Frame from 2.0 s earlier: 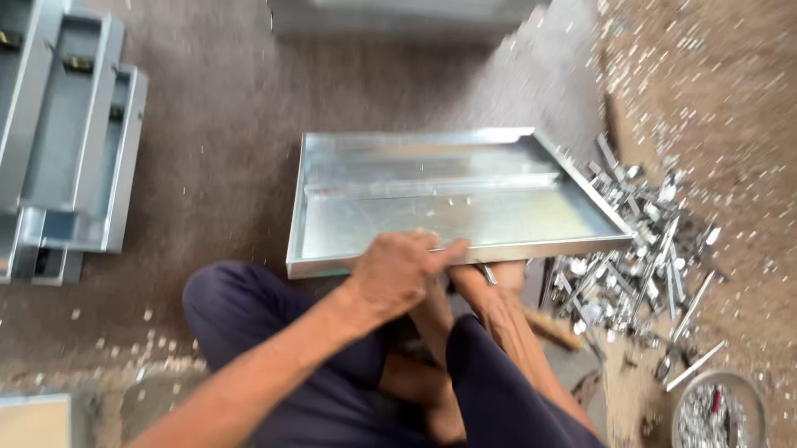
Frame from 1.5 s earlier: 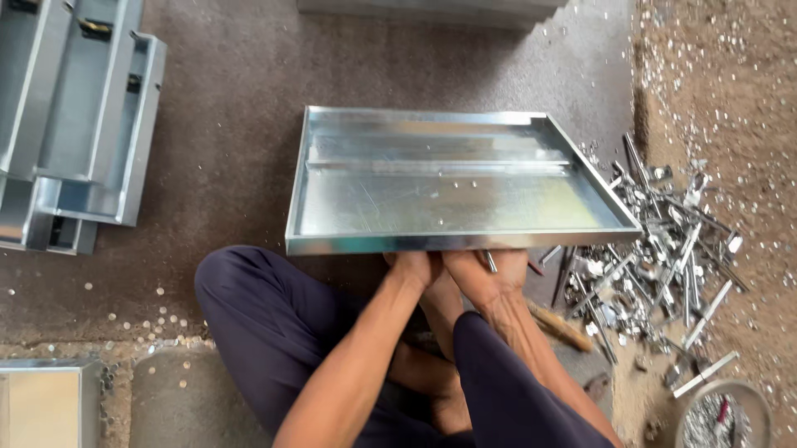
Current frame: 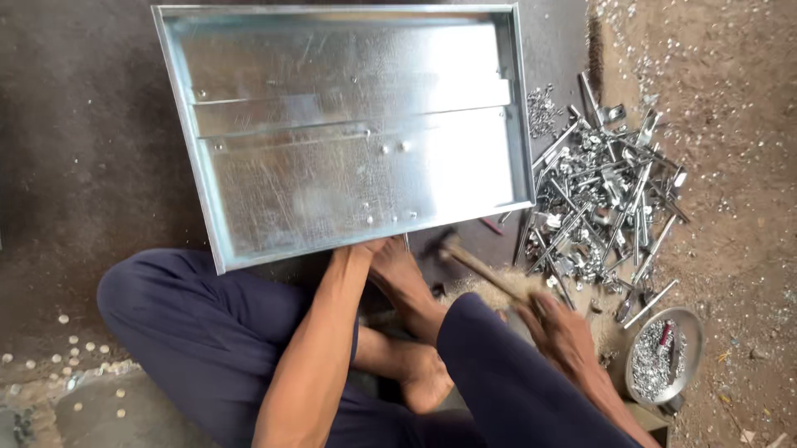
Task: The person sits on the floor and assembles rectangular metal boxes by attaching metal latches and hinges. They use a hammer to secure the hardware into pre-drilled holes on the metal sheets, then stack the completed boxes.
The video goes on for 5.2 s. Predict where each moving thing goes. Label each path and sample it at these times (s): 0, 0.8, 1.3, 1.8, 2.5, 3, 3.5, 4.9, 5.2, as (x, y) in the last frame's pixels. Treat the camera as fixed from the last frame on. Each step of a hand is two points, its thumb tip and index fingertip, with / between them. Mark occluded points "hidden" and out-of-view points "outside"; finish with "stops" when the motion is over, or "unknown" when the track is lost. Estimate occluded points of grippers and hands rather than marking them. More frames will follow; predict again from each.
shallow metal tray with center rib: (355, 134) (374, 129) (375, 135) (423, 137) (428, 112) (434, 123) (426, 128) outside outside
wooden-handled hammer: (492, 276) (521, 246) (453, 196) (557, 165) (551, 146) (480, 169) (533, 236) (446, 203) (446, 203)
left hand: (359, 181)/(376, 173) (358, 172)/(373, 163) (367, 177)/(382, 170) (405, 197)/(420, 189) (461, 251)/(482, 209) (401, 199)/(455, 161) (402, 195)/(453, 160) outside outside
right hand: (519, 313)/(527, 304) (501, 238)/(489, 245) (489, 249)/(485, 264) (522, 228)/(547, 223) (522, 213)/(541, 210) (503, 218)/(497, 245) (516, 233)/(505, 258) outside outside

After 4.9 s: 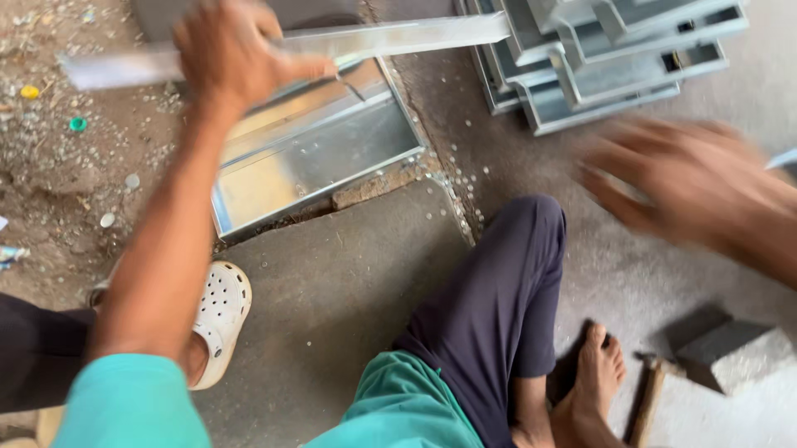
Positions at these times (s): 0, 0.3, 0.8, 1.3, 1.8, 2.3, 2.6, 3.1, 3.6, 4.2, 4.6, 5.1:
shallow metal tray with center rib: (293, 52) (308, 89) (319, 92) (305, 99) (349, 90) stops
shallow metal tray with scratched flat face: hidden hidden hidden hidden hidden outside outside outside (762, 381) (768, 358) (685, 339) (666, 315)
dark steel anvil block: (735, 355) (735, 355) (735, 355) (735, 355) (735, 355) (735, 355) (735, 355) (754, 386) (773, 418) (714, 376) hidden hidden
left hand: (324, 71)/(267, 58) (340, 163)/(309, 160) (234, 168)/(230, 172) (226, 181)/(222, 176) (498, 143)/(503, 138) outside outside outside outside outside (621, 312)/(621, 307) outside
right hand: (599, 190)/(586, 156) (419, 119)/(421, 82) (416, 82)/(427, 74) (418, 125)/(414, 115) (665, 78)/(670, 60) outside outside outside (736, 382)/(771, 400) (675, 383)/(734, 382) outside outside

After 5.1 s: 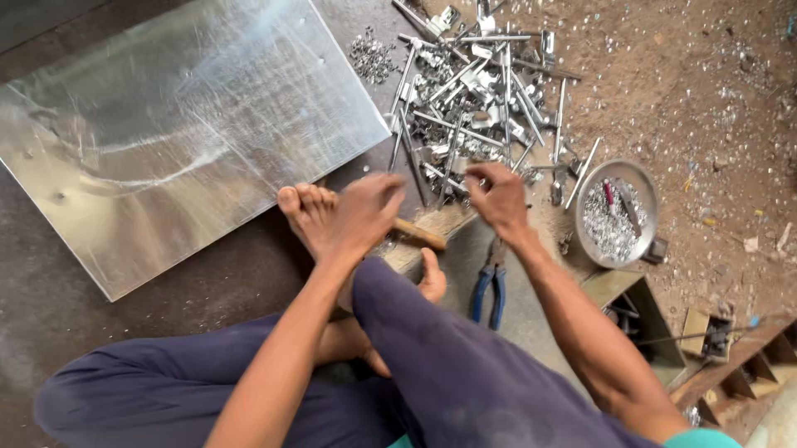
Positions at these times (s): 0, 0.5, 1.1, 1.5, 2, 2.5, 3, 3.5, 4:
shallow metal tray with scratched flat face: (187, 131) (187, 131) (187, 131) (187, 131) (187, 131) (187, 131) (187, 131) (162, 140) (142, 164)
wooden-handled hammer: (408, 230) (389, 217) (447, 252) (472, 265) (464, 269) stops
small shiny latch brackets: hidden hidden hidden hidden (439, 212) (435, 244) (342, 220) (227, 190) (227, 190)
left hand: (400, 195)/(400, 184) (432, 122)/(430, 128) (380, 208)/(370, 208) (396, 214)/(392, 208) (458, 206)/(451, 203) (451, 200)/(457, 216) (249, 190)/(232, 168) (62, 210)/(89, 248) (196, 231)/(174, 226)
right hand: (475, 180)/(472, 174) (415, 221)/(416, 209) (467, 272)/(472, 278) (489, 284)/(495, 284) (480, 216)/(488, 210) (504, 203)/(504, 195) (379, 136)/(381, 119) (383, 158)/(388, 143) (467, 69)/(480, 58)

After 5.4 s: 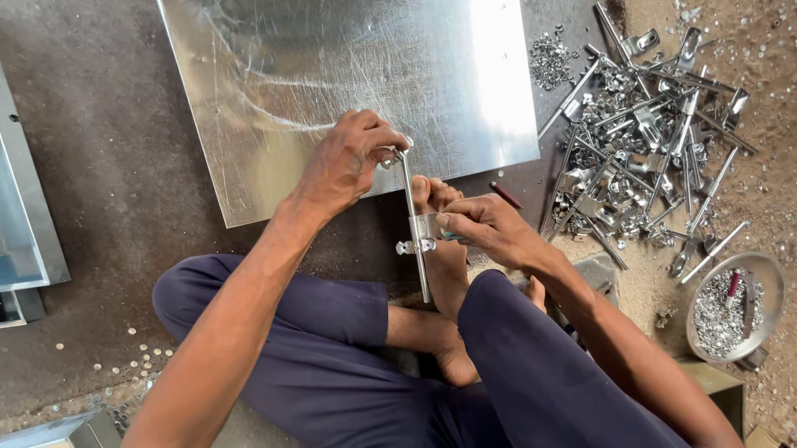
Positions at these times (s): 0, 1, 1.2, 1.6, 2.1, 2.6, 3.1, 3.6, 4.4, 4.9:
metal latch bolt with hasp: (416, 227) (407, 120) (401, 133) (388, 148) (382, 151) (383, 153) (390, 156) (390, 153) (385, 156) (383, 154)
small shiny latch brackets: (392, 152) (405, 109) (402, 123) (392, 141) (394, 150) (392, 152) (385, 118) (390, 117) (388, 116) (386, 111)
small metal latch staple: hidden (418, 169) (417, 180) (427, 179) (424, 151) stops
thin marking pen with white tip: hidden hidden hidden hidden hidden hidden (476, 179) (512, 216) (411, 175) (384, 179)
left hand: (379, 155)/(400, 147) (401, 186)/(403, 173) (396, 192)/(379, 179) (372, 227)/(367, 221) (375, 186)/(373, 173) (384, 143)/(363, 135) (384, 120)/(358, 86) (392, 163)/(372, 82) stops
right hand: (443, 220)/(452, 243) (432, 155)/(413, 143) (427, 164)/(406, 154) (416, 159)/(407, 154) (423, 165)/(404, 141) (426, 162)/(406, 143) (468, 190)/(467, 172) (491, 208)/(496, 185) (402, 179)/(397, 167) (380, 185)/(372, 168)

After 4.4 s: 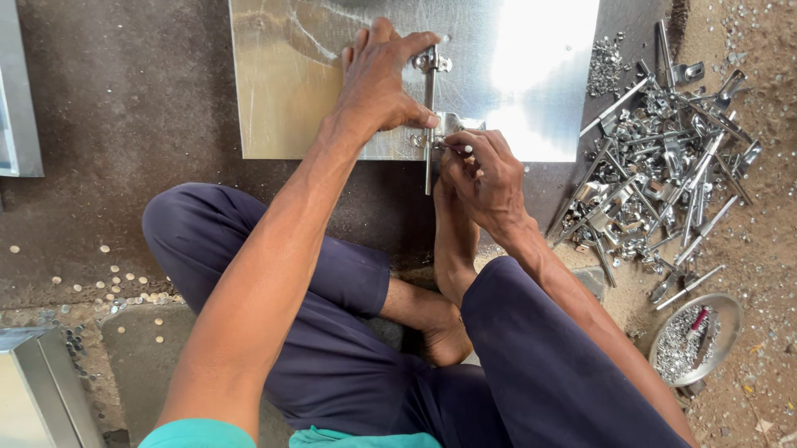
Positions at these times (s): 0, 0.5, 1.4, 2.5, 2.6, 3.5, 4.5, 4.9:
metal latch bolt with hasp: (431, 122) (426, 119) (420, 118) (426, 122) (426, 121) (449, 124) (445, 117) (450, 140)
small shiny latch brackets: (432, 80) (425, 74) (419, 70) (427, 71) (426, 70) (454, 65) (449, 59) (475, 85)
small metal latch staple: (468, 132) (468, 132) (468, 132) (468, 132) (468, 132) (475, 133) (477, 127) (569, 188)
thin marking pen with white tip: (461, 149) (432, 147) (458, 58) (498, 136) (497, 134) (500, 158) (531, 145) (539, 193)
left hand: (436, 128)/(436, 38) (433, 128)/(433, 38) (429, 126)/(430, 41) (432, 124)/(413, 39) (435, 122)/(416, 38) (472, 151)/(473, 124) (469, 150)/(468, 122) (433, 103)/(442, 64)
right hand: (449, 151)/(449, 138) (425, 152)/(424, 132) (452, 65)/(451, 52) (507, 133)/(487, 136) (505, 127)/(485, 135) (493, 155)/(494, 139) (517, 149)/(521, 128) (513, 194)/(530, 176)

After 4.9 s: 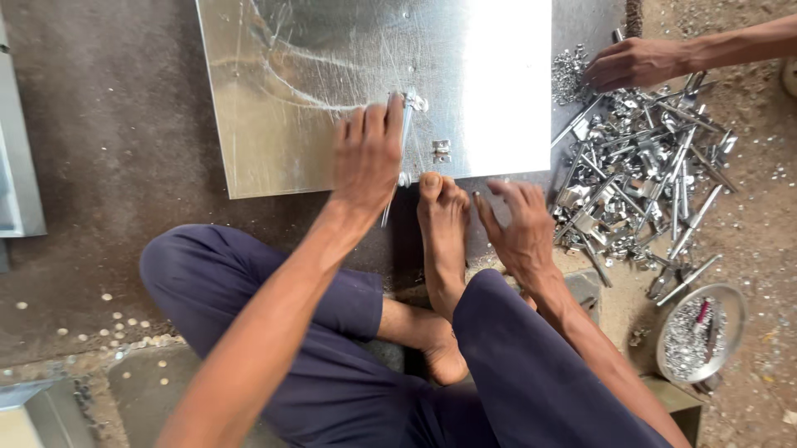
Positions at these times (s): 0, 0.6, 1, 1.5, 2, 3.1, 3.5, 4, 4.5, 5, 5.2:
shallow metal tray with scratched flat face: (380, 72) (380, 72) (380, 72) (397, 67) (392, 72) (415, 86) stops
wooden-handled hammer: (518, 279) (518, 279) (518, 279) (518, 279) (518, 279) (529, 286) (521, 227) (492, 192) (502, 199) (506, 200) (572, 222)
metal latch bolt with hasp: (398, 157) (363, 199) (381, 210) (381, 210) (381, 210) hidden hidden hidden hidden hidden hidden
small shiny latch brackets: (411, 106) (403, 190) (406, 202) (406, 202) hidden hidden hidden hidden hidden hidden hidden
round-headed steel punch: hidden hidden hidden hidden hidden (411, 128) (416, 130) (413, 136) (437, 123) (444, 127) (442, 121)
left hand: (388, 127)/(390, 90) (381, 214)/(395, 175) (329, 170)/(346, 177) (338, 156)/(347, 164) (344, 178)/(354, 175) (420, 138)/(420, 130) (418, 145)/(418, 136) (417, 141)/(420, 133) (436, 149)/(440, 130) (445, 144)/(450, 127) (444, 141)/(445, 128)
right hand: (475, 201)/(487, 182) (498, 194)/(507, 183) (538, 163)/(528, 170) (545, 138)/(545, 153) (526, 189)/(515, 186) (524, 300)/(538, 287) (534, 295)/(537, 264) (529, 249)/(523, 254) (524, 263)/(522, 264) (543, 263)/(537, 266) (560, 259)/(552, 252)

